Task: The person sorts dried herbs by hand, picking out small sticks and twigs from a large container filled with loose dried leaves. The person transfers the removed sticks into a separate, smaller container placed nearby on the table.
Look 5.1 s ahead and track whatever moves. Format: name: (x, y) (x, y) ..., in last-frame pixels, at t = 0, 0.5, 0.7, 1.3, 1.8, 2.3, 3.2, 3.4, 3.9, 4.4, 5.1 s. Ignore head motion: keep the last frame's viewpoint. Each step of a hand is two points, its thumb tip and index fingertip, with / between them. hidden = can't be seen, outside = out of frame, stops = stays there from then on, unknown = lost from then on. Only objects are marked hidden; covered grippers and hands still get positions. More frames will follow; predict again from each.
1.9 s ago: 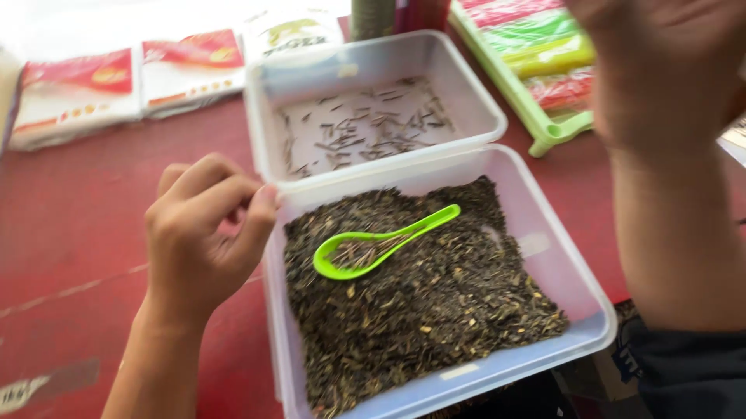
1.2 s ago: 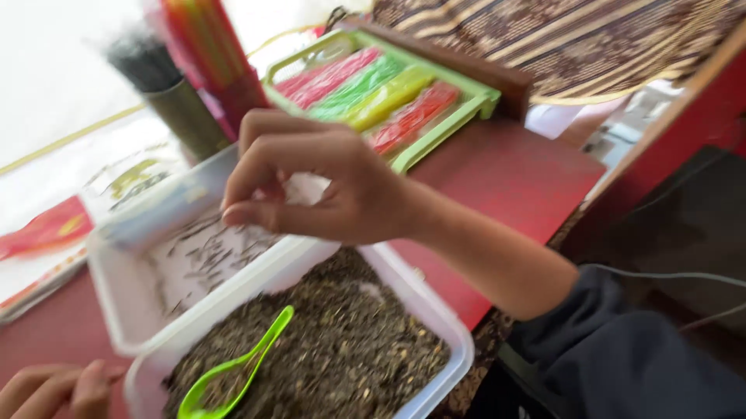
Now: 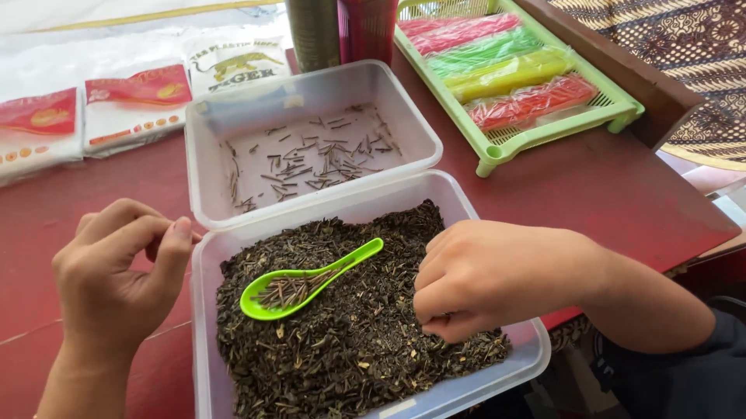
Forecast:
small brown twig: hidden hidden hidden hidden hidden hidden (399, 311) (391, 309) (303, 284) (269, 292) hidden
left hand: (178, 220)/(172, 259) (182, 219)/(174, 259) (182, 219)/(175, 259) (185, 219)/(185, 253) (186, 220)/(186, 251) (187, 219)/(190, 248) (186, 219)/(187, 249) (190, 219)/(180, 256) (177, 219)/(172, 256) (166, 223)/(160, 261) (175, 220)/(166, 261)
right hand: (417, 320)/(449, 313) (411, 309)/(441, 300) (408, 316)/(431, 309) (405, 313)/(425, 307) (407, 310)/(423, 302) (410, 303)/(426, 300) (404, 306)/(421, 301) (398, 303)/(415, 298) (319, 277)/(336, 267) (274, 288)/(292, 270) (398, 359)/(410, 346)

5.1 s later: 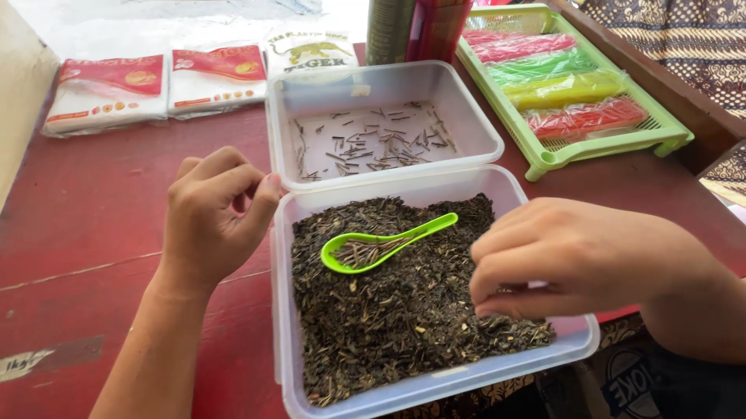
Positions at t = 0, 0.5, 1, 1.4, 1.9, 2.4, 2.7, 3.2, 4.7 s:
thin brown twig: hidden hidden hidden hidden hidden (452, 282) (453, 283) (440, 297) (442, 294)
left hand: (273, 176)/(258, 211) (266, 175)/(254, 206) (269, 177)/(271, 204) (270, 177)/(269, 206) (269, 178)/(270, 204) (270, 177)/(271, 203) (273, 178)/(263, 211) stops
right hand: (482, 308)/(488, 303) (456, 274)/(466, 268) (453, 271)/(464, 266) (451, 272)/(460, 269) (448, 270)/(459, 267) (467, 274)/(472, 272) (470, 275)/(478, 272) (454, 289)/(464, 287) (453, 285)/(462, 282)

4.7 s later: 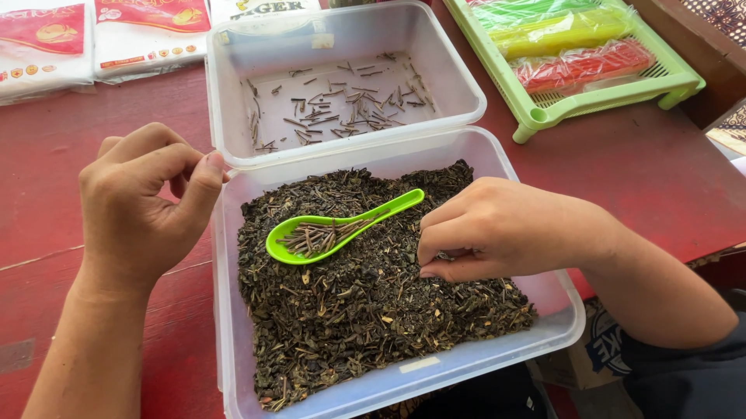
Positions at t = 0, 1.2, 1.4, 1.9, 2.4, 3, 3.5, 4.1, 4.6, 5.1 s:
right hand: (424, 270)/(434, 266) (422, 263)/(432, 256) (423, 263)/(433, 256) (421, 269)/(430, 262) (423, 268)/(436, 265) (416, 269)/(429, 261) (416, 268)/(427, 259) (413, 271)/(421, 263) (412, 274)/(421, 261) (410, 279)/(422, 265)

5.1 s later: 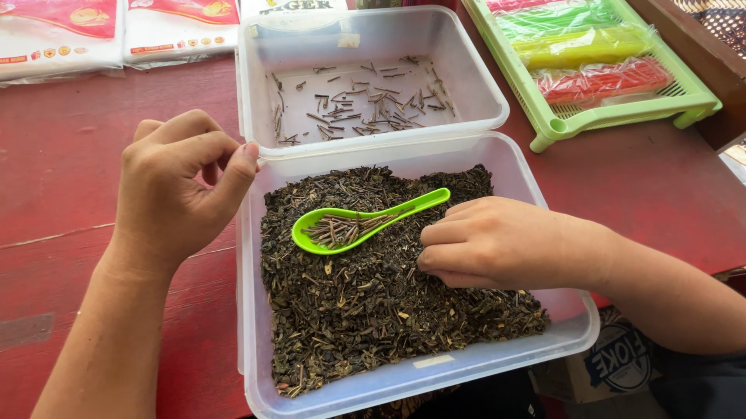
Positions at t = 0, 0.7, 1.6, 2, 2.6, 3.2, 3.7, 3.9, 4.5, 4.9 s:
thin brown twig: (420, 271) (412, 258) (345, 225) (341, 221) (325, 216) (323, 213) (330, 213) (333, 212) (339, 227) (339, 227)
left hand: (250, 147)/(237, 179) (249, 146)/(237, 176) (242, 146)/(218, 185) (271, 175)/(252, 196) (311, 212)/(307, 215) (312, 218)/(314, 215) (316, 222)/(317, 221) (316, 224)/(309, 226) stops
right hand: (429, 276)/(440, 264) (441, 257)/(441, 251) (359, 224)/(358, 212) (353, 215)/(352, 202) (342, 212)/(353, 198) (341, 220)/(349, 196) (352, 221)/(357, 197) (350, 221)/(351, 203) (349, 214)/(353, 204) (356, 211)/(358, 201)

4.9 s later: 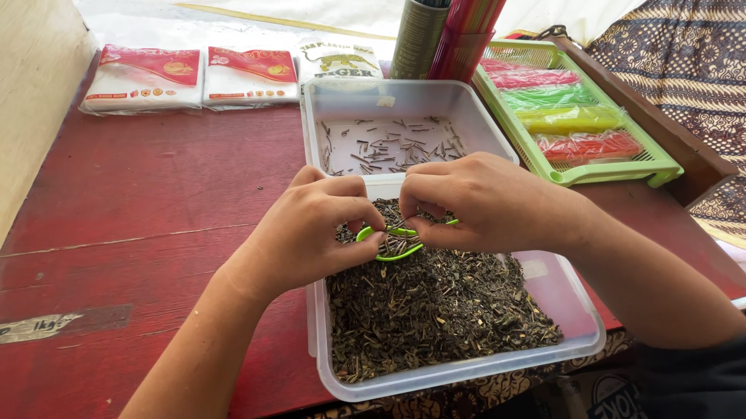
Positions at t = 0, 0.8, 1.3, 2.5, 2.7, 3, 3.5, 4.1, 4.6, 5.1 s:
left hand: (378, 237)/(375, 239) (335, 179)/(331, 192) (331, 177)/(326, 193) (337, 186)/(325, 207) (338, 187)/(326, 207) (338, 188)/(326, 209) (338, 191)/(326, 209) stops
right hand: (414, 226)/(418, 217) (548, 259)/(556, 259) (522, 256)/(528, 252) (486, 248)/(484, 247) (484, 248)/(485, 248) (480, 248)/(482, 247) (479, 250)/(481, 248) (491, 247)/(488, 245) (486, 245)/(483, 243) (483, 248)/(481, 246)

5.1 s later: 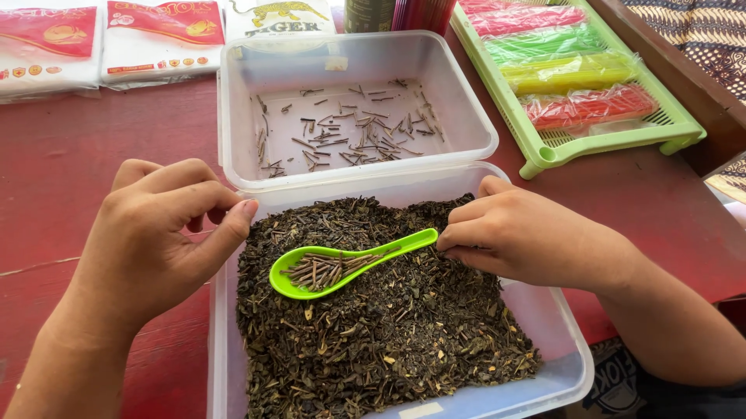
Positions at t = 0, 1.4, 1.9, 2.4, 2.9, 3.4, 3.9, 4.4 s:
right hand: (449, 256)/(447, 253) (445, 257)/(446, 252) (447, 257)/(447, 250) (445, 253)/(447, 250) (440, 254)/(461, 256) (444, 252)/(467, 256) (444, 257)/(451, 255) (441, 253)/(460, 254)

